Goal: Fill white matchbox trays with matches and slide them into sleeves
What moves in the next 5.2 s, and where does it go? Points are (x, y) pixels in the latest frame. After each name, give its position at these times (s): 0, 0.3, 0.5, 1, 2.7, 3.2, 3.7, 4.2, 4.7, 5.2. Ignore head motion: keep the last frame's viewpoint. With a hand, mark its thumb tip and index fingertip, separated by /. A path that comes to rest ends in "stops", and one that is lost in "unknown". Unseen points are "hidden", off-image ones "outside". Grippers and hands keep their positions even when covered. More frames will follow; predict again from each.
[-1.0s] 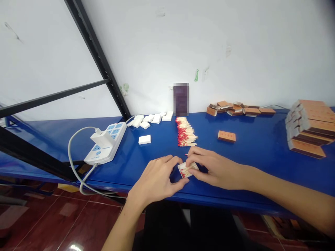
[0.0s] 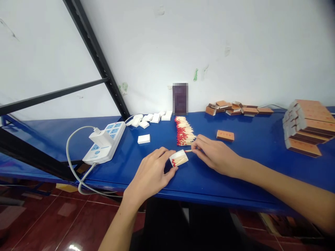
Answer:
white matchbox tray: (178, 158) (184, 162) (186, 162) (187, 164) (189, 165) (189, 165) (190, 169) stops
small bunch of red-tipped matches: (179, 161) (185, 165) (187, 165) (188, 167) (190, 168) (190, 168) (190, 173) stops
left hand: (175, 166)/(178, 153) (182, 169)/(184, 156) (184, 169)/(188, 157) (186, 171)/(190, 158) (179, 204)/(199, 195) (183, 175)/(180, 153) (185, 181)/(184, 168) stops
right hand: (195, 150)/(195, 153) (192, 158)/(192, 162) (191, 161)/(191, 166) (193, 164)/(196, 170) (196, 146)/(196, 148) (195, 150)/(196, 152) (197, 150)/(198, 152) (195, 154)/(194, 157) (194, 154)/(193, 158) (191, 151)/(184, 148)

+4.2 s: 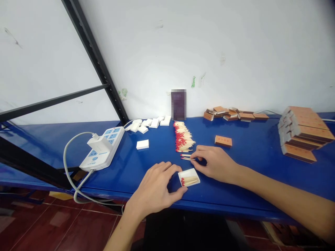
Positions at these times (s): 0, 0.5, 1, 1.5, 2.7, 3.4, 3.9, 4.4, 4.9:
right hand: (194, 160)/(193, 162) (193, 160)/(192, 163) (189, 157)/(183, 154) (191, 158)/(185, 158) (194, 151)/(188, 153) (194, 153)/(194, 156) (188, 153)/(189, 157) (191, 156)/(193, 159) (192, 164)/(186, 167)

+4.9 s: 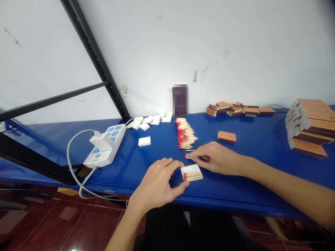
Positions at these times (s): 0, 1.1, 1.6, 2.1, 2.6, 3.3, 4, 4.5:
right hand: (194, 160)/(188, 164) (195, 155)/(188, 152) (195, 154)/(188, 154) (194, 151)/(187, 151) (189, 149)/(187, 151) (188, 149)/(183, 150) (187, 149)/(189, 153) (190, 151)/(194, 156)

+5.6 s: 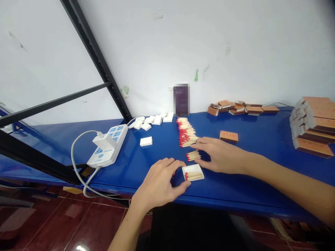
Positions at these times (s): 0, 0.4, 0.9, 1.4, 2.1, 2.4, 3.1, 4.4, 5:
small bunch of red-tipped matches: (194, 155) (194, 155) (192, 155) (193, 157) (194, 158) (194, 157) (194, 156) (190, 169) (191, 169)
right hand: (195, 159)/(188, 147) (195, 160)/(187, 152) (194, 157)/(193, 158) (195, 156)/(194, 157) (196, 156)/(197, 158) (194, 156)/(198, 156) (194, 157)/(197, 157) (190, 165)/(197, 167) (190, 165)/(186, 162)

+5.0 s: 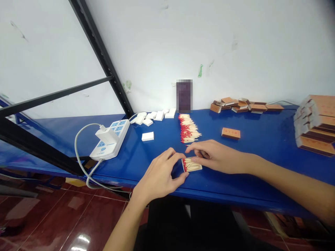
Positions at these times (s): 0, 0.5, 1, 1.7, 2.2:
left hand: (186, 172)/(187, 161) (187, 173)/(190, 166) (187, 175)/(191, 154) (187, 173)/(191, 163) (187, 173)/(191, 163)
right hand: (192, 159)/(187, 157) (193, 167)/(190, 163) (196, 172)/(194, 163) (194, 165)/(186, 165) (197, 145)/(192, 145)

